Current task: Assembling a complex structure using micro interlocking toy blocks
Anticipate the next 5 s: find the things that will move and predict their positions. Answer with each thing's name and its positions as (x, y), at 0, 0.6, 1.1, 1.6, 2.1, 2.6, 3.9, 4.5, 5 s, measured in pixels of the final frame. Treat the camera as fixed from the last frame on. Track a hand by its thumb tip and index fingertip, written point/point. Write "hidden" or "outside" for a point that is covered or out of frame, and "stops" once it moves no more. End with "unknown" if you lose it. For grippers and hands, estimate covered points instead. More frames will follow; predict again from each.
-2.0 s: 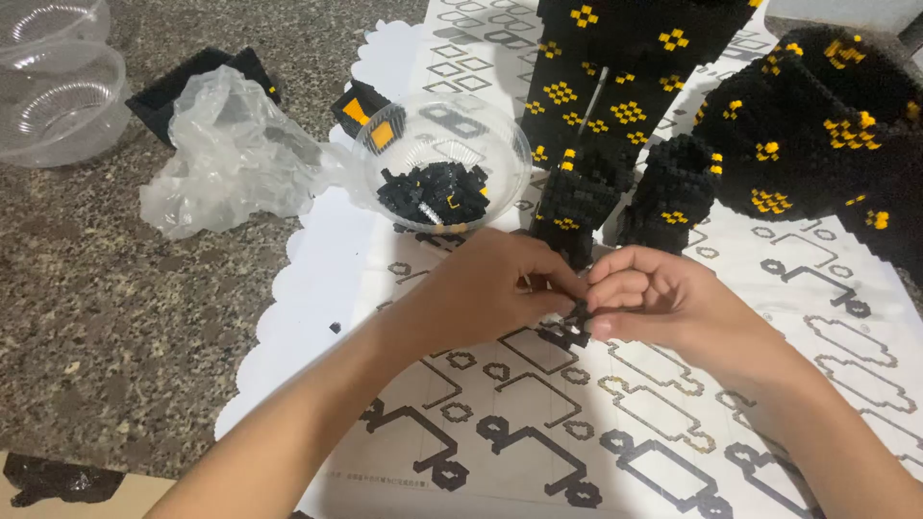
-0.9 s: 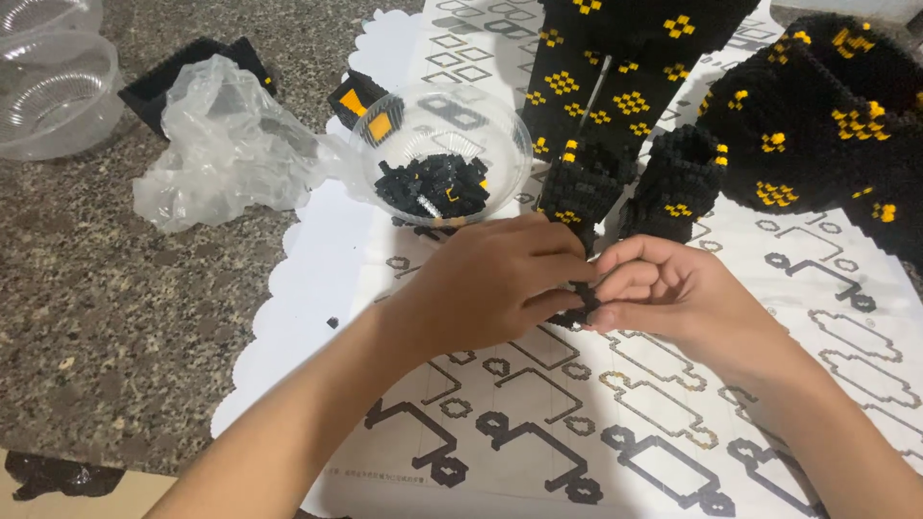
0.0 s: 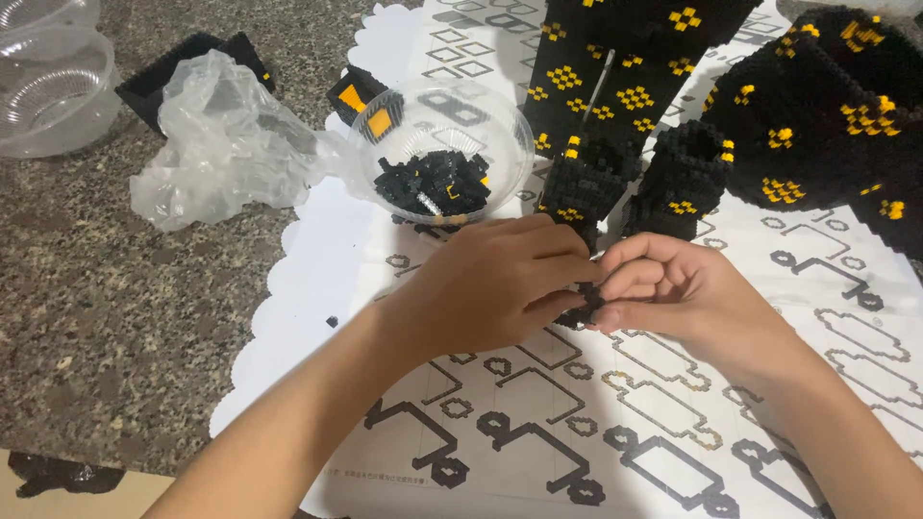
tiny black micro block: hidden hidden hidden hidden (491, 165) (477, 126) (580, 257) (588, 283) (587, 282)
left hand: (580, 293)/(593, 276) (577, 289)/(599, 276) (450, 186)/(457, 176) (426, 215)/(492, 148) (432, 207)/(482, 154) (479, 137)/(494, 116) (565, 263)/(577, 251) (571, 279)/(589, 277) (571, 281)/(586, 278)
right hand: (602, 320)/(597, 279) (601, 325)/(600, 281) (594, 323)/(580, 285) (596, 322)/(581, 285) (598, 318)/(590, 285) (604, 302)/(590, 284) (597, 304)/(606, 319) (609, 304)/(597, 303) (606, 303)/(596, 303)

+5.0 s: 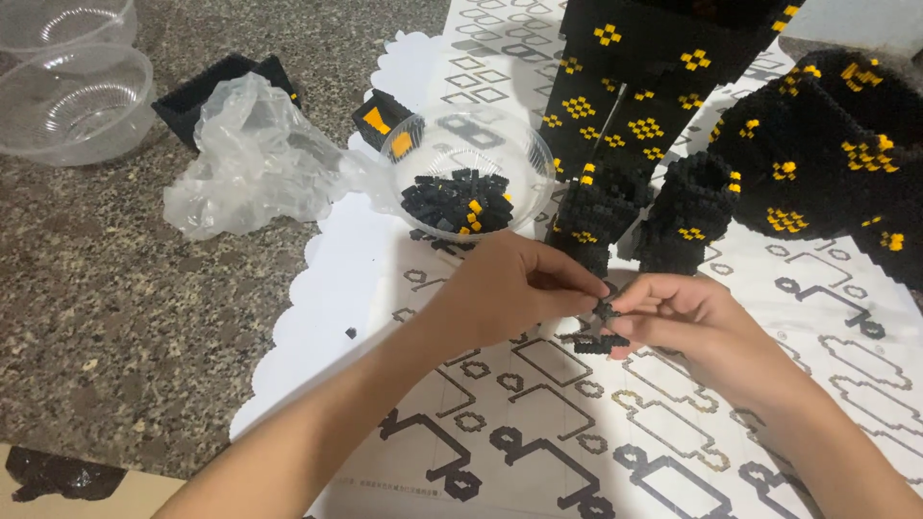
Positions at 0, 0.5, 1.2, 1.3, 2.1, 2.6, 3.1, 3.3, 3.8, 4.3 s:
small curved black block assembly: (603, 327) (602, 327) (600, 329) (601, 329) (597, 343) (599, 346) (598, 347) (597, 334) (598, 348) (601, 354)
small white plastic hammer: (562, 326) (562, 326) hidden hidden hidden hidden hidden hidden (642, 311) (604, 321)
tiny black micro block: (603, 303) (602, 305) (602, 306) (603, 306) (598, 321) (600, 324) hidden hidden hidden hidden
left hand: (588, 301)/(602, 298) (590, 303)/(603, 302) (593, 299)/(605, 294) (592, 299)/(605, 297) (584, 318)/(599, 313) (596, 317)/(604, 305) (585, 320)/(592, 314) (555, 309)/(553, 318) (616, 315)/(623, 317) (604, 324)/(584, 344)
right hand: (619, 323)/(609, 323) (615, 324)/(608, 327) (617, 326)/(607, 326) (615, 326)/(606, 326) (608, 337)/(594, 327) (611, 338)/(594, 330) (608, 344)/(597, 321) (608, 342)/(603, 321) (601, 363)/(599, 313) (602, 373)/(594, 318)

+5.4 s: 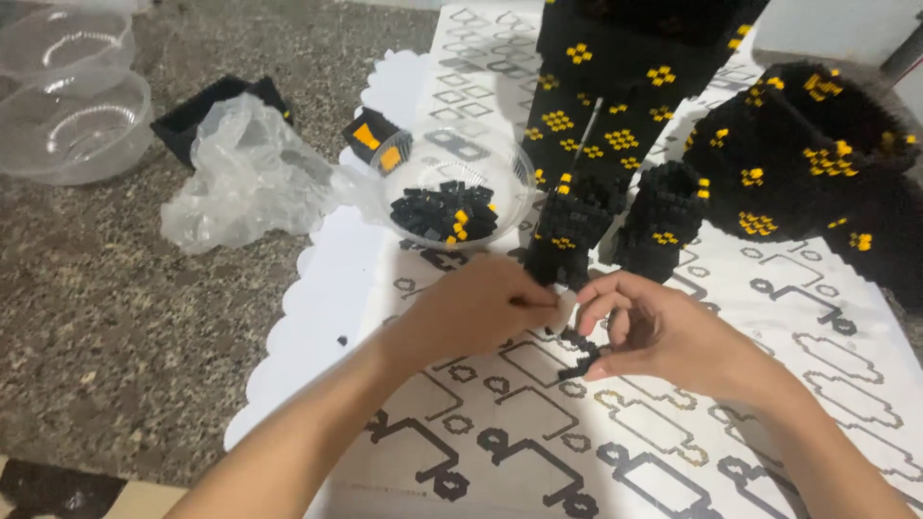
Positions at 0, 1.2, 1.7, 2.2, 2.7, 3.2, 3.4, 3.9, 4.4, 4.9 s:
small curved black block assembly: (583, 353) (582, 336) (571, 332) (576, 316) stops
left hand: (549, 311)/(550, 333) (544, 304)/(560, 300) (555, 309)/(561, 305) (557, 291)/(559, 293) (555, 289)/(560, 290) (558, 294)/(563, 292) (551, 264)/(562, 249) (448, 244)/(486, 193) (465, 246)/(480, 191) (460, 245)/(482, 201)
right hand: (584, 373)/(575, 320) (589, 354)/(578, 320) (584, 350)/(580, 307) (593, 327)/(582, 296) (594, 334)/(584, 300) (594, 330)/(581, 302) (597, 322)/(588, 301) (596, 318)/(588, 300) (597, 316)/(590, 303) (593, 318)/(588, 308)

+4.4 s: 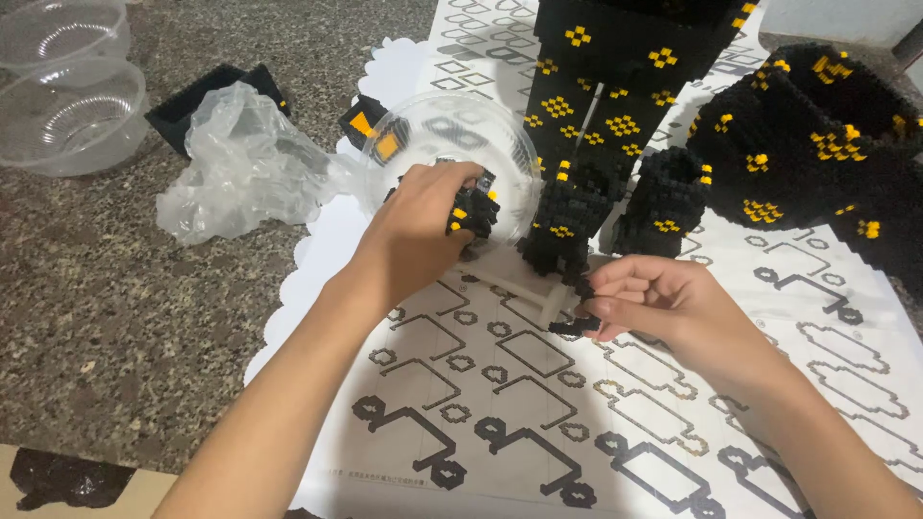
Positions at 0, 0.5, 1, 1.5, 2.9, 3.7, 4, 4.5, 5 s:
tiny black micro block: hidden hidden hidden (465, 199) (508, 196) (553, 237) (573, 256) (580, 267) (588, 269)
left hand: (464, 237)/(479, 181) (460, 236)/(481, 192) (439, 246)/(469, 206) (478, 206)/(477, 199) (511, 206)/(533, 206) (557, 247)/(576, 234) (574, 261)/(579, 255) (568, 267)/(580, 260) (574, 273)/(585, 262)
right hand: (598, 307)/(590, 293) (594, 309)/(588, 299) (592, 310)/(603, 310) (589, 315)/(644, 322) (596, 318)/(583, 283) (594, 304)/(582, 289) (597, 305)/(587, 290) (597, 303)/(592, 298) (602, 299)/(600, 297)

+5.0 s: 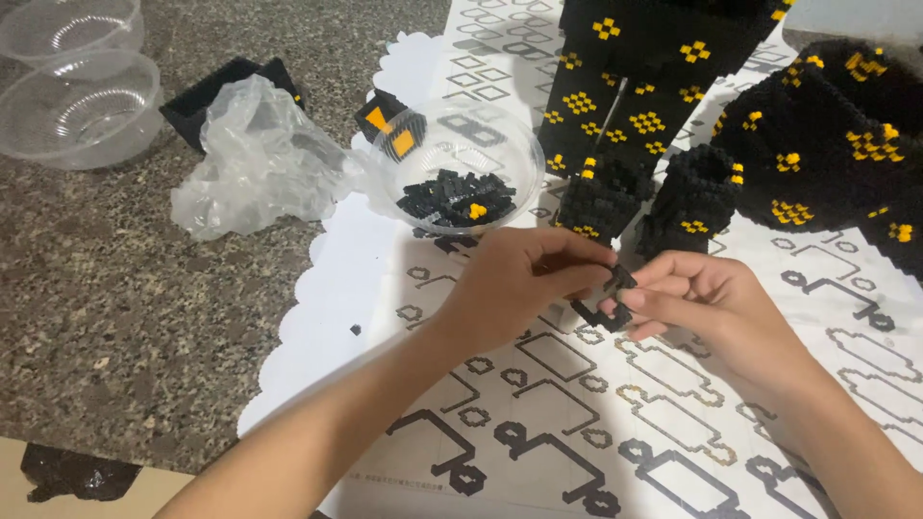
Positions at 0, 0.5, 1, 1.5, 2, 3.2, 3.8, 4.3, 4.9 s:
small curved black block assembly: (611, 300) (612, 300) (612, 305) (613, 310) (613, 313) (614, 343) (616, 354) (612, 344) (614, 343)
small white plastic hammer: hidden hidden hidden hidden hidden (602, 298) (605, 322) (611, 292) (624, 282)
left hand: (600, 274)/(612, 262) (598, 275)/(610, 265) (597, 276)/(618, 263) (599, 279)/(620, 276) (603, 284)/(616, 277) (587, 300)/(594, 306) (602, 331)/(609, 344) (592, 295)/(603, 286) (602, 288)/(617, 283)
right hand: (627, 300)/(624, 299) (625, 303)/(622, 301) (627, 307)/(623, 301) (626, 310)/(621, 308) (625, 312)/(618, 312) (623, 367)/(611, 319) (620, 369)/(607, 323) (622, 367)/(610, 320) (623, 363)/(619, 319)

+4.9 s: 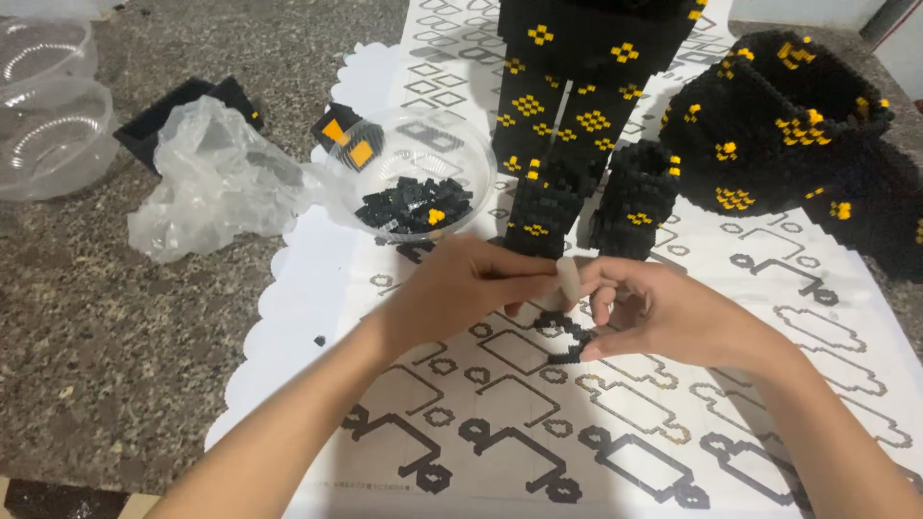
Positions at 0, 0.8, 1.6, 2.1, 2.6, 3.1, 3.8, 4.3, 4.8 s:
small white plastic hammer: (558, 278) (581, 299) (549, 277) (548, 260) (549, 270) (552, 272) (576, 311) (537, 286) (501, 302)
left hand: (547, 284)/(563, 279) (572, 306)/(589, 295) (537, 281)/(550, 275) (536, 267)/(552, 256) (540, 273)/(554, 267) (541, 277)/(559, 270) (583, 312)/(589, 324) (531, 279)/(549, 289) (467, 294)/(509, 310)
right hand: (579, 355)/(573, 312) (585, 357)/(607, 322) (580, 356)/(566, 311) (581, 354)/(564, 311) (580, 356)/(562, 313) (580, 356)/(570, 315) (580, 357)/(567, 301) (578, 362)/(560, 312) (577, 365)/(562, 310)

